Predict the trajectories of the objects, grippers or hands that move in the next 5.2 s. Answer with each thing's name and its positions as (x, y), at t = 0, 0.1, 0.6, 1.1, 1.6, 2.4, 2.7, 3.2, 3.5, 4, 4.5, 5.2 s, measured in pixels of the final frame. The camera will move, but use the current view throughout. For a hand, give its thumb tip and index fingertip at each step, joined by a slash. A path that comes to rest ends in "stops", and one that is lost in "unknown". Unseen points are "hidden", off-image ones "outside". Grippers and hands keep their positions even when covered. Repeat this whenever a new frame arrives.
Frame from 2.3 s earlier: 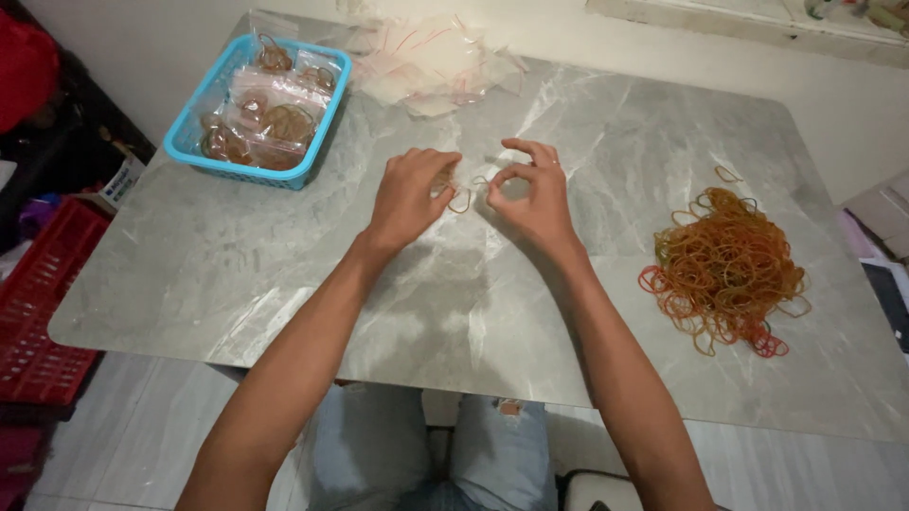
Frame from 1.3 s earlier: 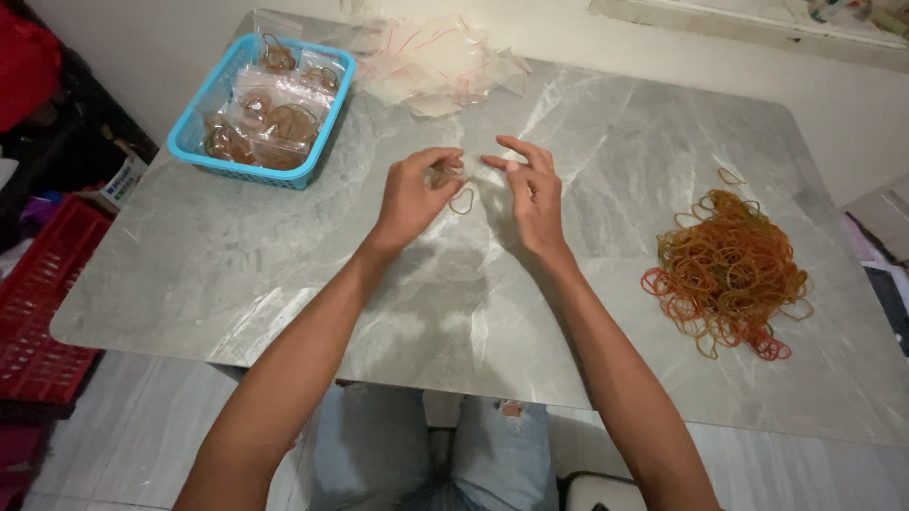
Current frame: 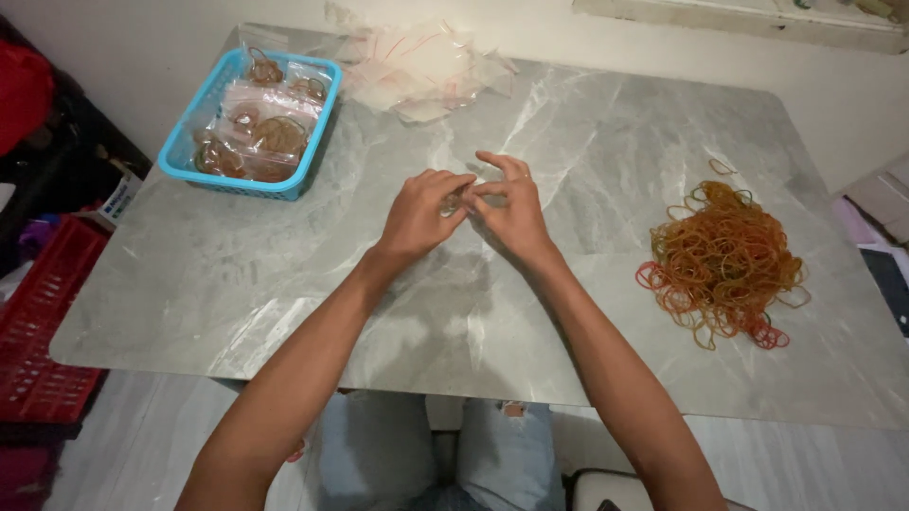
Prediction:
small clear zip bag of rubber bands: (452, 200) (453, 199) (452, 204) (446, 186) (450, 190) (455, 187) (472, 182) (475, 186) (473, 187) (470, 194) (462, 192) (451, 207)
left hand: (468, 210)/(477, 180) (465, 211)/(476, 181) (470, 213)/(480, 188) (463, 194)/(464, 168) (473, 196)/(467, 159) (455, 180)/(448, 157) (475, 194)/(465, 178) (474, 205)/(467, 189) (487, 213)/(479, 198) (453, 171)/(451, 166) (446, 165)/(447, 163) (469, 189)/(465, 185)
right hand: (467, 201)/(464, 198) (463, 201)/(459, 207) (463, 197)/(464, 216) (473, 181)/(468, 180) (471, 188)/(467, 187) (472, 176)/(475, 173) (482, 171)/(484, 167) (488, 162)/(487, 165) (487, 161)/(487, 160) (484, 167)/(484, 164) (485, 169)/(484, 169) (466, 182)/(465, 184)

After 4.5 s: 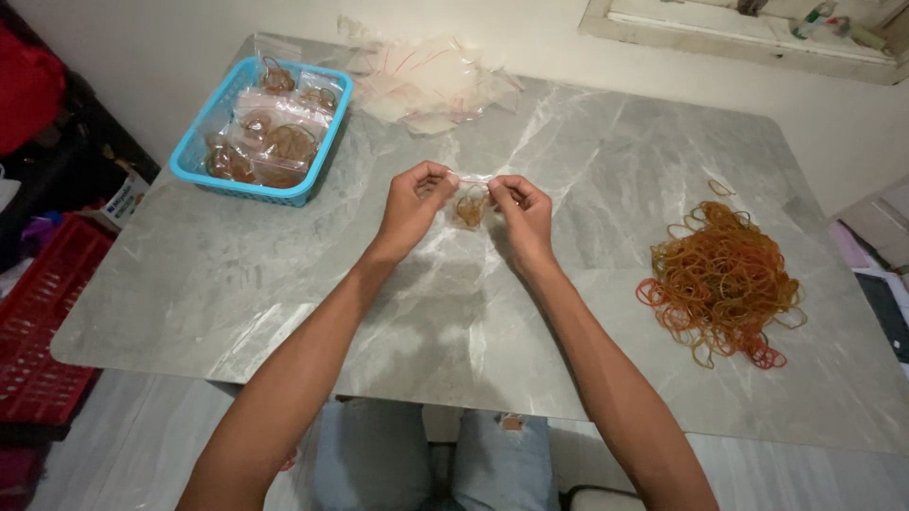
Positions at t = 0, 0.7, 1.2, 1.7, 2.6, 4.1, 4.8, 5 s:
small clear zip bag of rubber bands: (469, 204) (458, 219) (459, 218) (462, 215) (466, 210) (471, 196) (330, 47) (279, 62)
left hand: (454, 178)/(455, 176) (476, 202)/(472, 197) (471, 202)/(471, 196) (469, 199)/(468, 192) (458, 185)/(456, 186) (466, 189)/(460, 177) (308, 34)/(314, 35) (244, 40)/(251, 41)
right hand: (492, 183)/(490, 183) (473, 195)/(472, 197) (474, 195)/(474, 195) (477, 191)/(476, 193) (486, 184)/(485, 188) (475, 190)/(479, 184) (490, 186)/(480, 183) (492, 187)/(483, 185)

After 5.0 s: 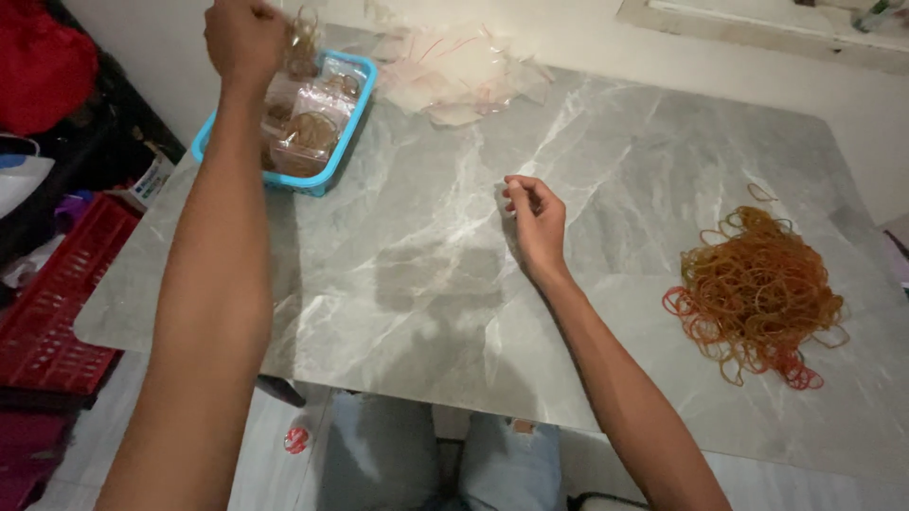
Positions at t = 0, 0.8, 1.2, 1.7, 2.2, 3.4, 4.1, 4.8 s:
amber rubber band: hidden hidden hidden hidden hidden (717, 215) (679, 185) (512, 180)
left hand: (267, 22)/(274, 23) (504, 159)/(508, 146) (489, 182)/(491, 175) (491, 193)/(496, 185) (489, 196)/(494, 190) (480, 190)/(487, 184) (477, 187)/(484, 181) (473, 183)/(478, 171)
right hand: (515, 183)/(505, 181) (520, 183)/(513, 177) (548, 182)/(556, 170) (712, 266)/(712, 260) (741, 249)/(748, 248) (737, 215)/(741, 213) (686, 185)/(697, 182) (513, 197)/(523, 186)

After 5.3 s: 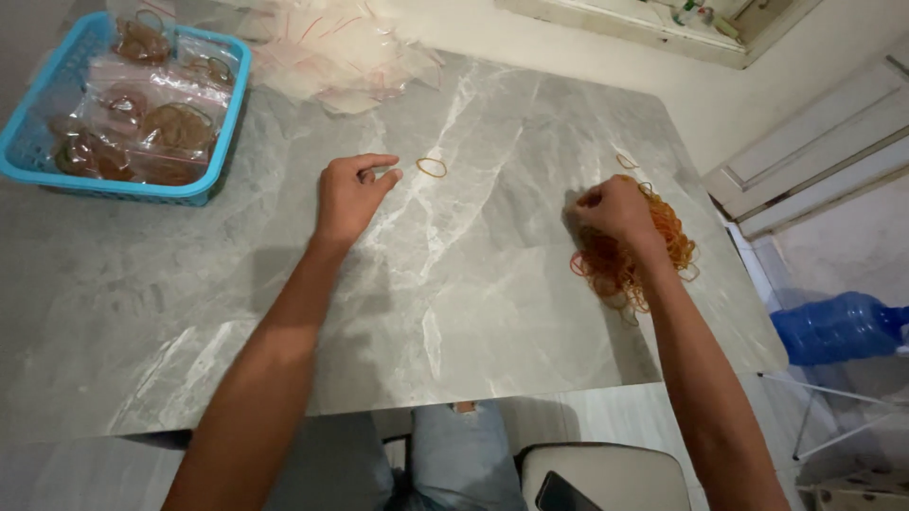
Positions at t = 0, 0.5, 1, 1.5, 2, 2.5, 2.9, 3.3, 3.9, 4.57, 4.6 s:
amber rubber band: (574, 209) (541, 173) (423, 163) (421, 179) stops
yellow rubber band: hidden hidden hidden hidden (589, 225) (590, 222) (556, 195) (424, 164) (418, 181) stops
right hand: (572, 212)/(580, 205) (540, 176)/(546, 177) (421, 173)/(427, 174) (453, 213)/(454, 196) (596, 237)/(599, 225) (601, 232)/(603, 222) (562, 200)/(566, 190) (430, 167)/(438, 164) (425, 193)/(429, 189) (491, 227)/(492, 220) (503, 229)/(504, 222)

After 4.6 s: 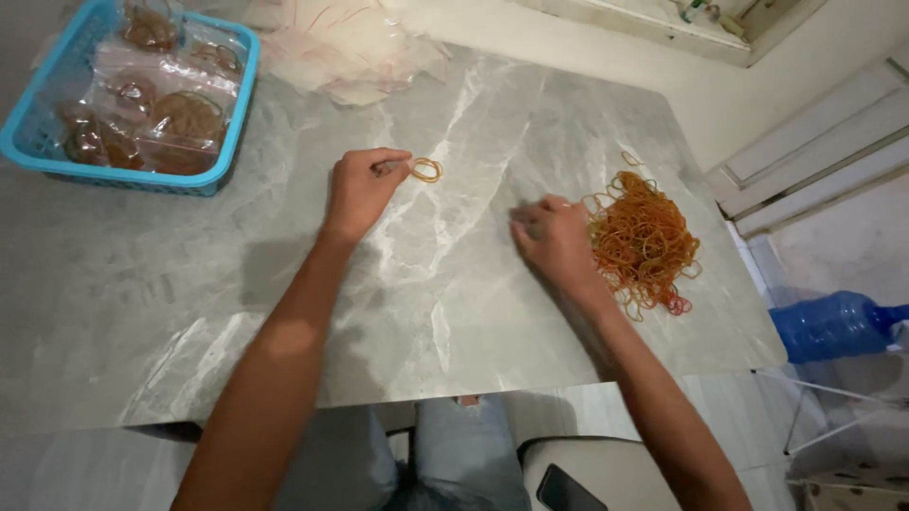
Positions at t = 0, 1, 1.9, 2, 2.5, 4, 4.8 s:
yellow rubber band: hidden (542, 204) (424, 166) (424, 166) (423, 165) (433, 170) (433, 170)
yellow rubber band: hidden hidden hidden hidden hidden (691, 278) (714, 250)
right hand: (510, 225)/(511, 217) (559, 205)/(557, 196) (425, 185)/(429, 183) (427, 186)/(432, 177) (427, 180)/(428, 178) (701, 275)/(699, 275) (726, 247)/(733, 244)

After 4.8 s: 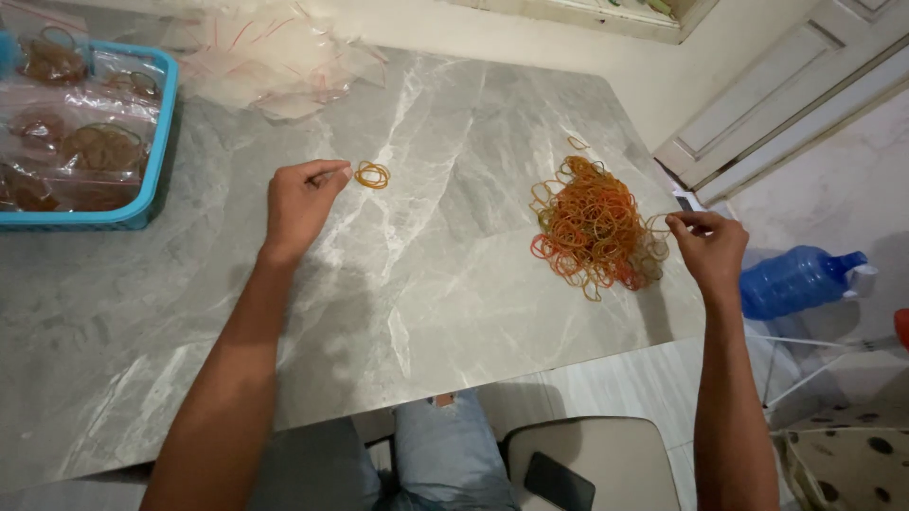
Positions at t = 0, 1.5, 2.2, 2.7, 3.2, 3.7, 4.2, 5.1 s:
yellow rubber band: (659, 223) (367, 175) hidden hidden hidden hidden hidden hidden
dark green rubber band: hidden hidden hidden hidden (615, 225) (640, 193) (498, 200) (364, 174)
right hand: (670, 218)/(676, 215) (429, 208)/(430, 193) (605, 240)/(630, 224) (594, 242)/(607, 240) (621, 220)/(631, 217) (658, 186)/(660, 185) (516, 195)/(517, 185) (383, 161)/(375, 162)

